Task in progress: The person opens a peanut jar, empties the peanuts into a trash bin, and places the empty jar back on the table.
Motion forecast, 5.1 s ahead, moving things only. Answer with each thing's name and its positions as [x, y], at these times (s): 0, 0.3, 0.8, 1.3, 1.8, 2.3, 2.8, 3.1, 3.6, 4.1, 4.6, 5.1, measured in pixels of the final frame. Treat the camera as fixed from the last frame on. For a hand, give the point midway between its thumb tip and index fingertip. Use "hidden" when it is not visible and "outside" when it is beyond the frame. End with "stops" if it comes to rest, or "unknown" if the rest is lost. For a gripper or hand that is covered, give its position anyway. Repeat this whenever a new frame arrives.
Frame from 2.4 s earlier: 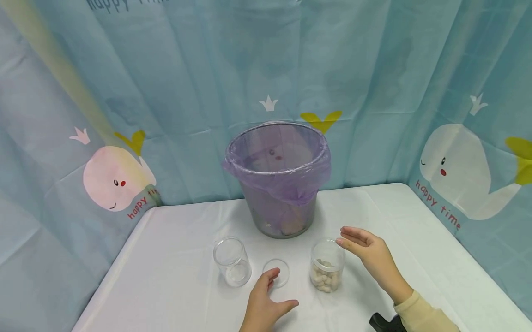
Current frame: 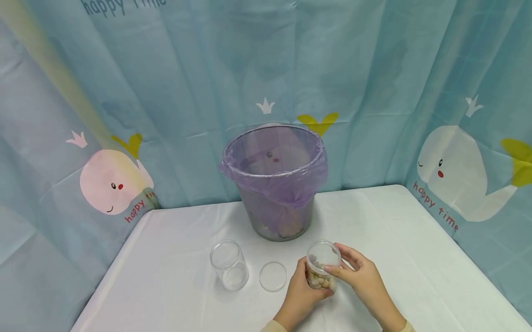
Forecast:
clear plastic jar of peanuts: [322, 268] [316, 265] [305, 258] [298, 254] stops
clear round plastic lid: [324, 256] [319, 253] [310, 246] [304, 241] [303, 241] [306, 242] [310, 240] stops
left hand: [320, 276] [315, 273] [302, 266] [295, 264] [286, 262] stops
right hand: [326, 256] [321, 253] [311, 249] [306, 244] stops

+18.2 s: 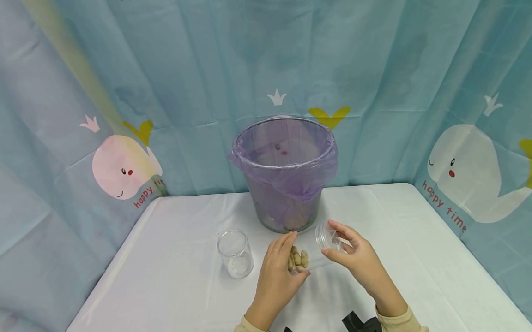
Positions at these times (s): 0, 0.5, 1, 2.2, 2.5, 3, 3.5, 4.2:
clear plastic jar of peanuts: [310, 250] [308, 248] [297, 236] [284, 218] [278, 212] [270, 209] [254, 199] [236, 174]
clear round plastic lid: [330, 239] [335, 235] [338, 233] [327, 245] [323, 249] [316, 255] [315, 258] [314, 262]
left hand: [299, 255] [296, 254] [287, 244] [272, 225] [267, 220] [258, 217] [243, 207] [223, 182]
right hand: [321, 235] [330, 231] [331, 229] [311, 243] [308, 248] [306, 253] [305, 259] [304, 262]

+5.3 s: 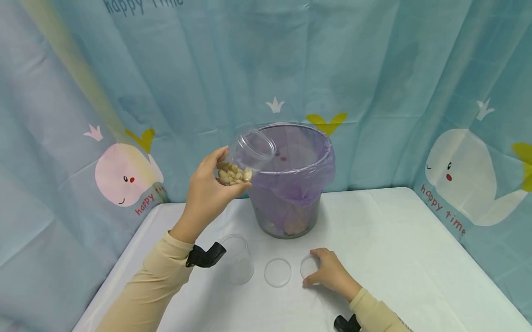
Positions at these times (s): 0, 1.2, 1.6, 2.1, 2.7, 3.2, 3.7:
clear plastic jar of peanuts: [244, 160] [237, 154] [244, 152] [248, 148] [248, 144] [252, 139] [260, 140]
left hand: [232, 167] [221, 160] [227, 158] [231, 153] [227, 143] [231, 137] [240, 138]
right hand: [303, 270] [331, 173] [329, 151] [323, 141] [319, 135] stops

